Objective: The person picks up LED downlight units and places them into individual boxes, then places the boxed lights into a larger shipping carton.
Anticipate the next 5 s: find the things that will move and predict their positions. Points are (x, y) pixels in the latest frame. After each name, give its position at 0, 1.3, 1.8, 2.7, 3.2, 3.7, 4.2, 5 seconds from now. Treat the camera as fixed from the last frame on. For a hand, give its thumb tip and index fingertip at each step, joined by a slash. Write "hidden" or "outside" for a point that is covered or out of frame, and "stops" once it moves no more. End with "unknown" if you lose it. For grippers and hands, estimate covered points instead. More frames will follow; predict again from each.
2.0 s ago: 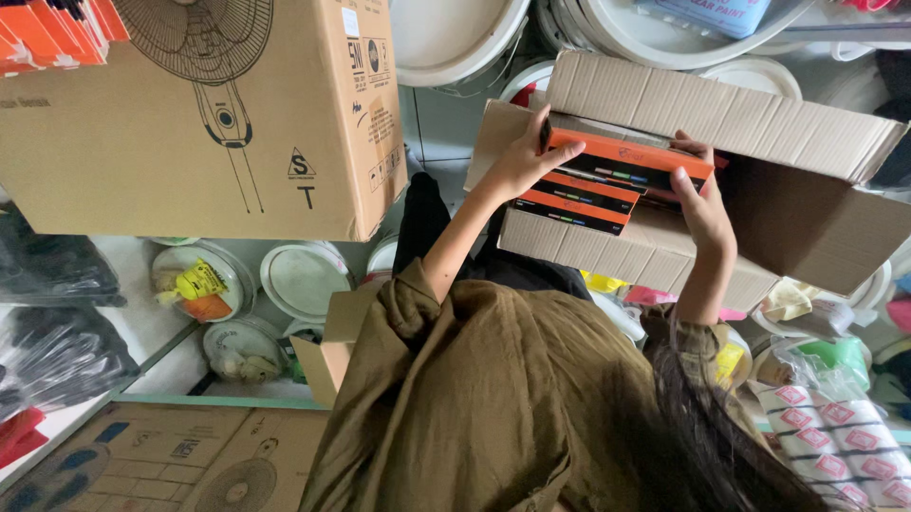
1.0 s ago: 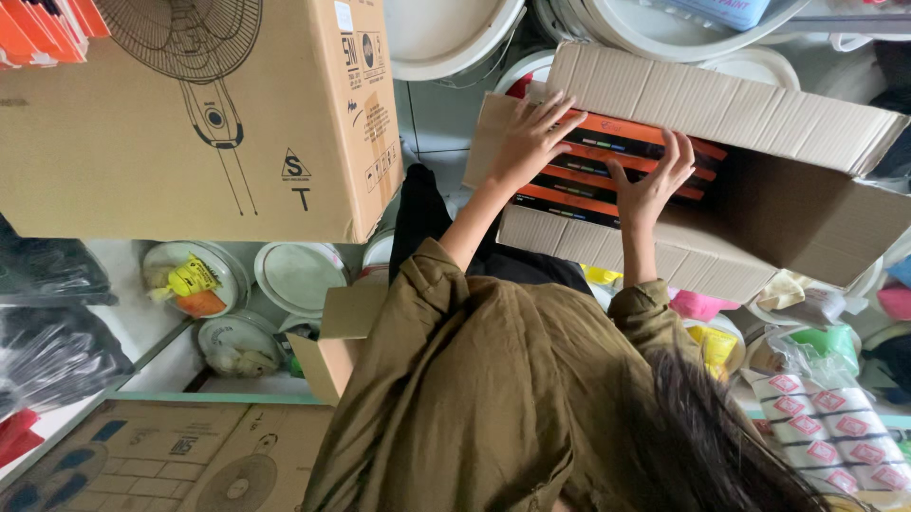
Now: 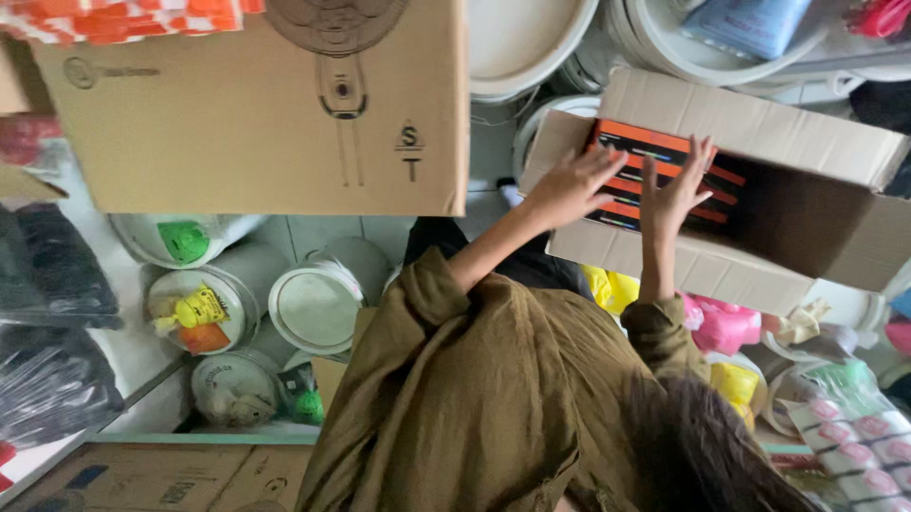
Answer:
round white LED downlight: hidden (225, 37) (301, 94) outside (151, 130) (397, 74) (358, 23) outside
orange and black folding box with flaps: hidden (252, 148) (252, 148) (252, 148) (252, 148) (252, 148) outside outside
left hand: (625, 199)/(640, 140) (264, 117)/(250, 81) (293, 68)/(300, 58) (6, 190)/outside (140, 235)/(132, 214) (153, 106)/(164, 100) outside outside
right hand: (643, 147)/(699, 122) (454, 255)/(451, 243) (348, 149)/(357, 108) (141, 164)/(215, 52) (298, 123)/(314, 64) (458, 55)/outside outside outside

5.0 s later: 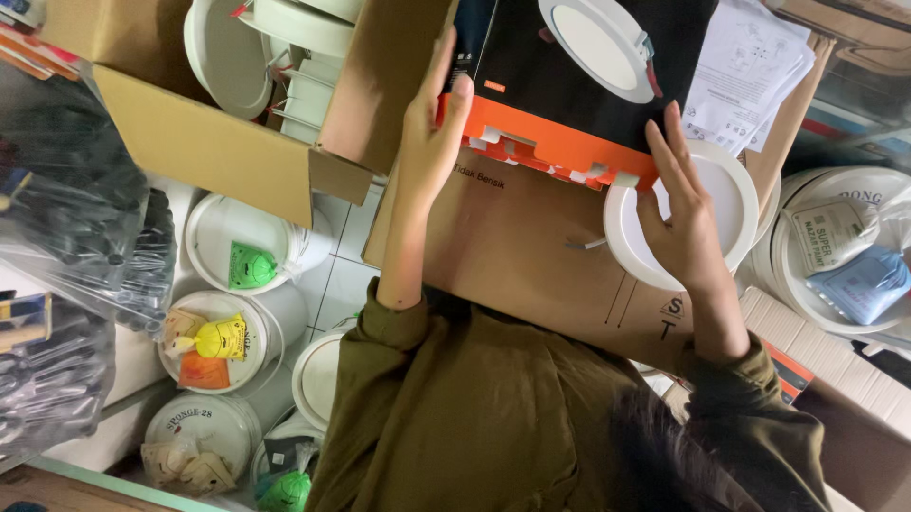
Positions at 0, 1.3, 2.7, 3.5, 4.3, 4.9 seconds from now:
orange and black folding box with flaps: (576, 78) (503, 268) (607, 212) (593, 241) (592, 301) (604, 308)
left hand: (467, 81)/(449, 29) (434, 299)/(355, 217) (497, 238)/(485, 210) (505, 288)/(464, 202) (515, 350)/(486, 303) (520, 362)/(503, 313)
right hand: (647, 192)/(651, 125) (558, 322)/(659, 211) (654, 252)/(661, 230) (609, 282)/(640, 225) (676, 345)/(725, 292) (697, 354)/(734, 368)

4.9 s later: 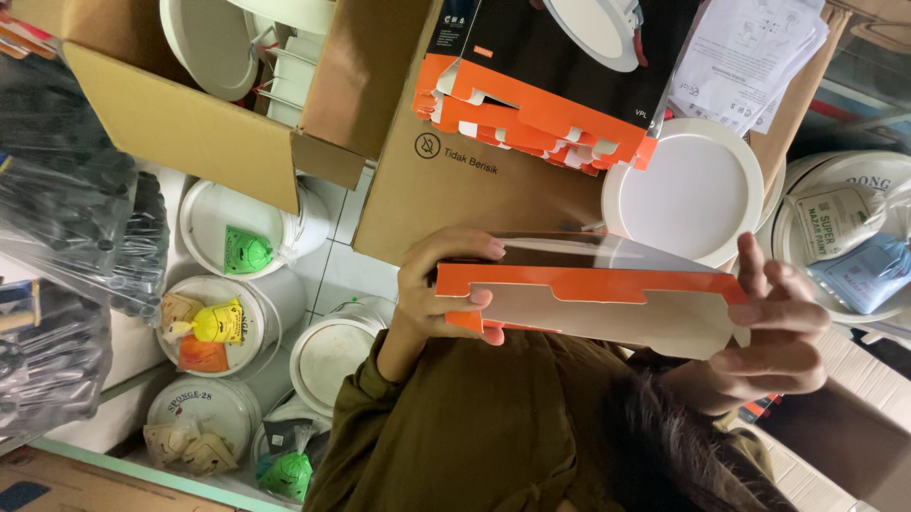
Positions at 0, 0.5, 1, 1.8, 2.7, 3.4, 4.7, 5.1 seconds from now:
orange and black folding box with flaps: (595, 292) (590, 290) (591, 275) (595, 272) (585, 272) (582, 274) (595, 271) (594, 272)
left hand: (506, 344)/(488, 295) (500, 304)/(491, 272) (498, 290)/(503, 300) (493, 317)/(469, 294) (498, 304)/(472, 277) (475, 304)/(460, 278) (522, 337)/(498, 272) (517, 337)/(493, 282)
right hand: (686, 339)/(722, 353) (704, 387)/(717, 382) (677, 335)/(697, 321) (673, 321)/(710, 302) (661, 307)/(715, 273) (671, 321)/(711, 284) (673, 315)/(687, 280) (670, 320)/(686, 287)

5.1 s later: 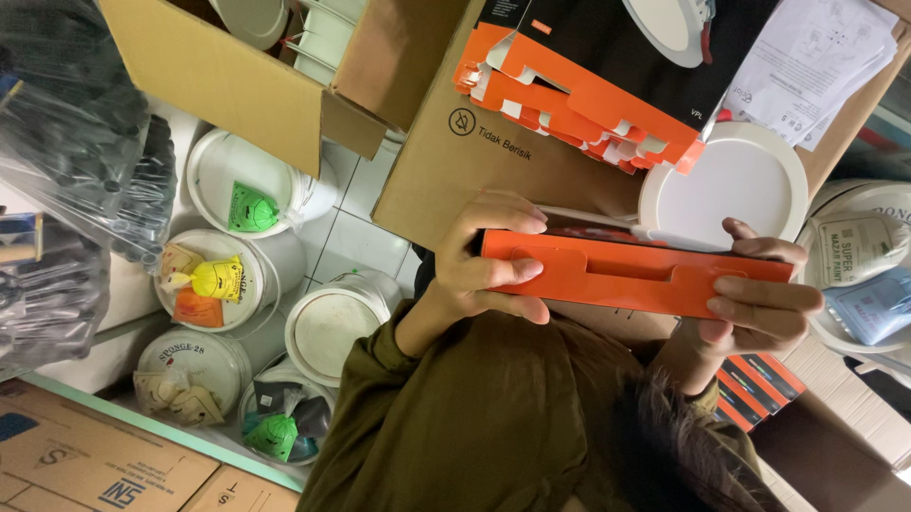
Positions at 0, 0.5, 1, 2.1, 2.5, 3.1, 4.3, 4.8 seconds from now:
left hand: (545, 329)/(529, 269) (545, 331)/(529, 271) (540, 326)/(530, 264) (557, 322)/(519, 273) (551, 324)/(518, 274) (552, 320)/(523, 257) (509, 321)/(485, 254) (507, 311)/(487, 249)
right hand: (703, 330)/(721, 299) (673, 328)/(703, 295) (676, 320)/(788, 289) (674, 322)/(741, 286) (673, 326)/(739, 289) (687, 315)/(776, 292) (671, 330)/(744, 290) (722, 347)/(754, 271)

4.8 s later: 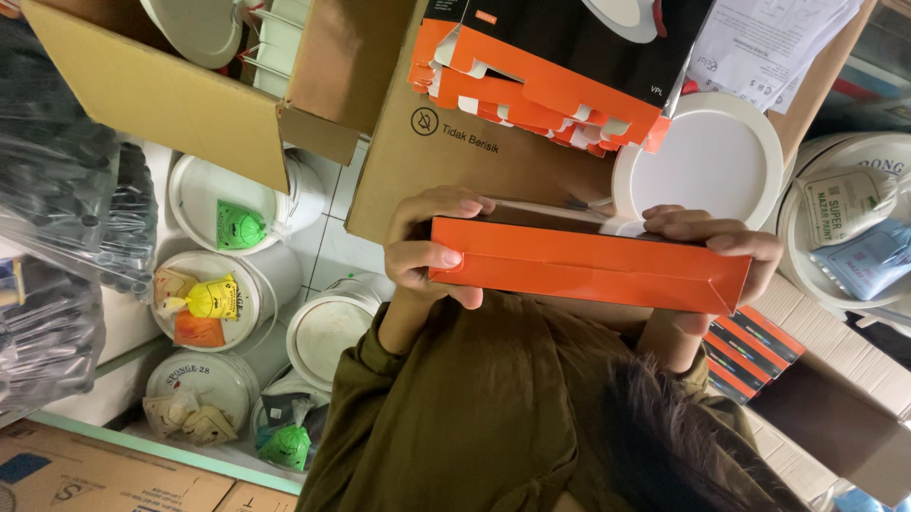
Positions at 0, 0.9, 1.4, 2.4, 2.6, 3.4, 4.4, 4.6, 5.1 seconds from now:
orange and black folding box with flaps: (588, 260) (655, 256) (656, 250) (661, 267) (649, 274) (605, 124) (602, 171) (614, 225) (591, 247)
left hand: (477, 308)/(450, 247) (534, 323)/(503, 283) (539, 289)/(487, 280) (549, 334)/(554, 247) (538, 359)/(543, 265) (413, 190)/(422, 164) (462, 233)/(430, 156) (478, 279)/(489, 213) (503, 288)/(439, 152)
right hand: (698, 323)/(725, 242) (794, 286)/(791, 210) (788, 285)/(792, 199) (801, 309)/(806, 219) (784, 314)/(807, 219) (675, 214)/(681, 155) (660, 219)/(723, 164) (715, 267)/(796, 194) (748, 290)/(710, 207)

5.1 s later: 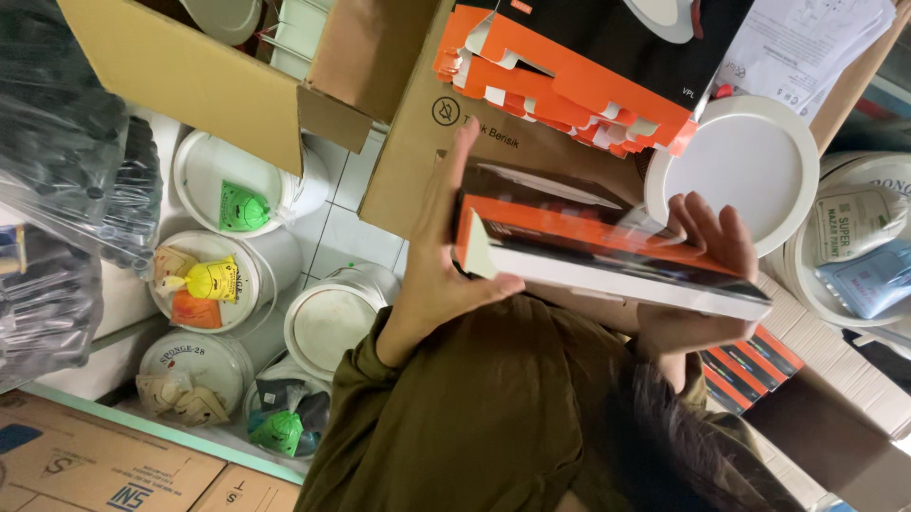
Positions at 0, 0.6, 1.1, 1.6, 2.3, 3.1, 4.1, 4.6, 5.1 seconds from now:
orange and black folding box with flaps: (605, 245) (571, 233) (562, 222) (565, 215) (583, 241) (587, 234) (577, 234) (601, 202) (635, 263)
left hand: (517, 281)/(459, 139) (405, 246)/(459, 164) (402, 206)/(423, 133) (439, 253)/(419, 146) (456, 243)/(477, 233) (450, 214)/(446, 195) (491, 241)/(490, 219) (508, 243)/(488, 196) (554, 293)/(556, 279)
right hand: (757, 295)/(723, 211) (697, 274)/(698, 237) (682, 252)/(713, 184) (703, 290)/(677, 187) (755, 242)/(679, 240) (769, 213)/(760, 220) (677, 221)/(678, 217) (727, 238)/(723, 213) (752, 300)/(729, 259)

